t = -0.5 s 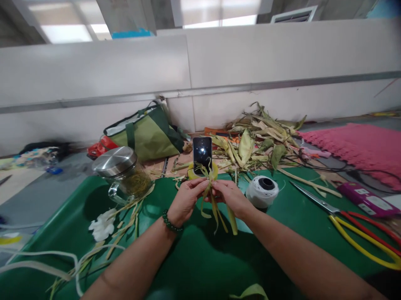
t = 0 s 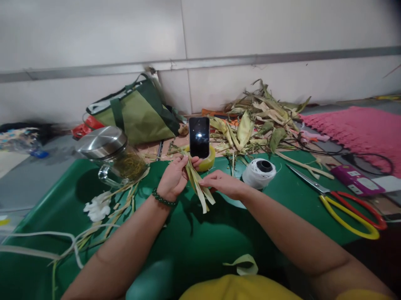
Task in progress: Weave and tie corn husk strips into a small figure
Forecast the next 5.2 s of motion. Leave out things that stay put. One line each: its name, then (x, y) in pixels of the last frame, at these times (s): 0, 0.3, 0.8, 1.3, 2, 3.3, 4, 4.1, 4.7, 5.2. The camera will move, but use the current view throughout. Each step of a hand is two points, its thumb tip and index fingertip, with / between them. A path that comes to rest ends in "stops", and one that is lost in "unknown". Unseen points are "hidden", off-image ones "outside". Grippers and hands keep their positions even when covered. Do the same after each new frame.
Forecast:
bundle of corn husk strips: (196, 181) (195, 181) (192, 181) (192, 185) (194, 197) (175, 166) (180, 171) (186, 175) (193, 182) (197, 193)
curled corn husk scrap: (245, 262) (245, 262) (245, 262) (245, 262) (245, 262) (228, 253) (345, 291) outside hidden hidden
thin white thread: (280, 170) (280, 170) (280, 170) (280, 170) (280, 170) hidden hidden hidden (273, 178) (262, 191)
left hand: (188, 157)/(188, 158) (186, 155)/(186, 157) (186, 152)/(185, 156) (199, 155)/(193, 161) (217, 177)/(216, 183) (170, 144)/(173, 151) (181, 147)/(182, 153) (188, 149)/(187, 157) (200, 157)/(197, 165) (207, 165)/(202, 170)
right hand: (195, 183)/(202, 192) (197, 182)/(208, 192) (197, 186)/(214, 194) (205, 177)/(215, 185) (209, 168)/(215, 169) (248, 259)/(238, 259) (338, 269)/(330, 252) (345, 249)/(333, 227) (271, 192)/(267, 180) (272, 191)/(257, 184)

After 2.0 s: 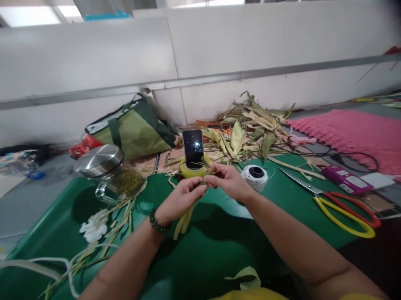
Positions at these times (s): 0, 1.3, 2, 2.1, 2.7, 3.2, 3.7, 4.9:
bundle of corn husk strips: (190, 208) (171, 179) (176, 183) (181, 187) (188, 193) (193, 204) (193, 211) (178, 230)
curled corn husk scrap: (247, 274) (228, 265) (347, 296) outside hidden hidden hidden hidden
thin white thread: (273, 173) hidden hidden hidden (267, 183) (253, 198) (204, 181) (206, 189)
left hand: (211, 187)/(210, 193) (165, 157)/(168, 164) (176, 159)/(177, 166) (182, 162)/(182, 169) (193, 169)/(191, 177) (201, 175)/(197, 181) (207, 180)/(204, 187) (207, 187)/(201, 198)
right hand: (202, 178)/(208, 179) (248, 270)/(240, 271) (337, 272)/(329, 255) (340, 250)/(328, 229) (267, 197)/(263, 185) (263, 197)/(250, 191) (210, 182)/(206, 183) (208, 192)/(211, 164)

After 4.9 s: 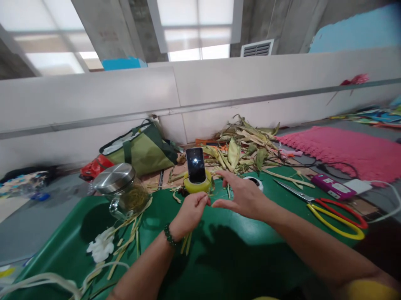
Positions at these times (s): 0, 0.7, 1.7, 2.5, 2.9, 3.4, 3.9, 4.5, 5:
bundle of corn husk strips: (188, 239) (186, 226) (195, 216) (199, 229) (207, 227) (203, 222) (213, 239) (212, 190) (221, 230)
thin white thread: (211, 199) (208, 198) (210, 200) (207, 205) (215, 200) (208, 206) (222, 202) (214, 192) (216, 198)
left hand: (211, 198)/(207, 208) (207, 193)/(201, 202) (202, 189)/(202, 202) (210, 201)/(202, 210) (219, 213)/(210, 221) (213, 202)/(204, 212) (220, 213)/(220, 223) (213, 203)/(218, 193) (212, 199)/(213, 210)
right hand: (213, 202)/(213, 177) (209, 195)/(209, 196) (213, 199)/(216, 206) (214, 206)/(217, 213) (213, 199)/(215, 205) (212, 205)/(218, 212) (215, 192)/(219, 198) (214, 191)/(224, 201) (215, 201)/(226, 204)

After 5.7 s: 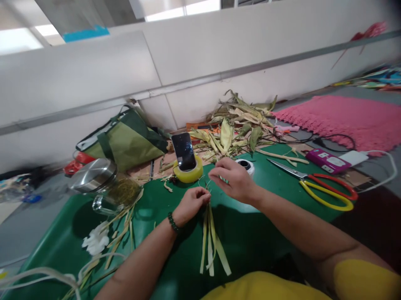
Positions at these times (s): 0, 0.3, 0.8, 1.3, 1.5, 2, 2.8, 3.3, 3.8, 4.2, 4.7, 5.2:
bundle of corn husk strips: (210, 229) (205, 227) (206, 225) (193, 230) (194, 223) (198, 226) (198, 217) (196, 215) (195, 221) (199, 221) (213, 231) (222, 226)
thin white thread: (208, 183) (209, 192) (207, 195) (206, 193) (205, 192) (205, 190) (205, 184) (205, 188) (203, 192) (207, 190) (208, 195) (211, 193)
left hand: (214, 195)/(209, 200) (212, 193)/(206, 197) (210, 198)/(204, 197) (202, 199)/(207, 199) (202, 195)/(201, 197) (200, 192)/(201, 195) (207, 191)/(201, 192) (201, 186)/(201, 180) (202, 188)/(202, 181) (204, 188)/(201, 183) (208, 191)/(203, 185) (219, 199)/(215, 198)
right hand: (211, 180)/(209, 182) (213, 194)/(211, 194) (213, 201)/(213, 203) (212, 194)/(205, 194) (210, 194)/(204, 195) (205, 191)/(208, 193) (208, 190)/(207, 194) (211, 197)/(209, 197) (211, 210)/(216, 215) (208, 198)/(212, 203) (206, 200)/(215, 199) (207, 187)/(212, 190)

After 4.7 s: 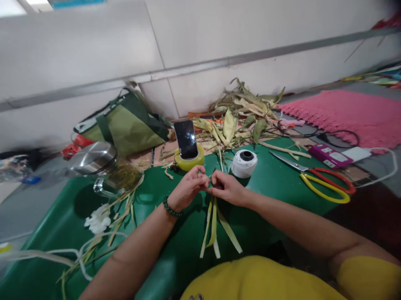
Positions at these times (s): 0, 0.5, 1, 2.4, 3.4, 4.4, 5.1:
bundle of corn husk strips: (214, 215) (222, 211) (220, 208) (217, 207) (218, 209) (220, 210) (216, 208)
left hand: (210, 178)/(205, 172) (220, 186)/(216, 185) (218, 178)/(212, 183) (214, 179)/(209, 183) (208, 177)/(206, 181) (208, 178)/(208, 182) (211, 183)/(205, 181)
right hand: (208, 186)/(216, 186) (210, 173)/(214, 178) (212, 171)/(211, 175) (212, 182)/(209, 179) (208, 185)/(211, 187) (205, 186)/(208, 182) (207, 179)/(214, 184)

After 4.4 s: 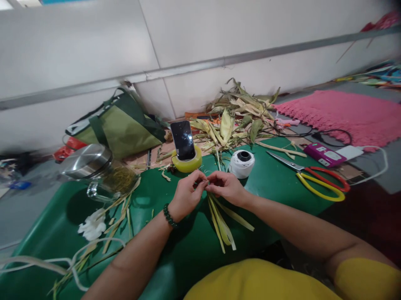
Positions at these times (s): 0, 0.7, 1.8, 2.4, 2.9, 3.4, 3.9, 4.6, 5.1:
bundle of corn husk strips: (218, 212) (214, 210) (214, 212) (214, 210) (215, 210) (216, 209) (215, 209) (210, 215) (214, 219)
left hand: (206, 180)/(206, 185) (208, 185)/(203, 183) (205, 182)/(209, 183) (211, 182)/(206, 187) (207, 184)/(202, 183) (199, 177)/(198, 177) (200, 181)/(196, 188) (205, 180)/(203, 188) (212, 188)/(207, 191)
right hand: (203, 189)/(206, 184) (205, 182)/(211, 186) (207, 182)/(212, 185) (207, 182)/(212, 185) (208, 180)/(212, 184) (208, 180)/(213, 183) (212, 179)/(216, 183) (215, 182)/(217, 185) (212, 172)/(212, 176)

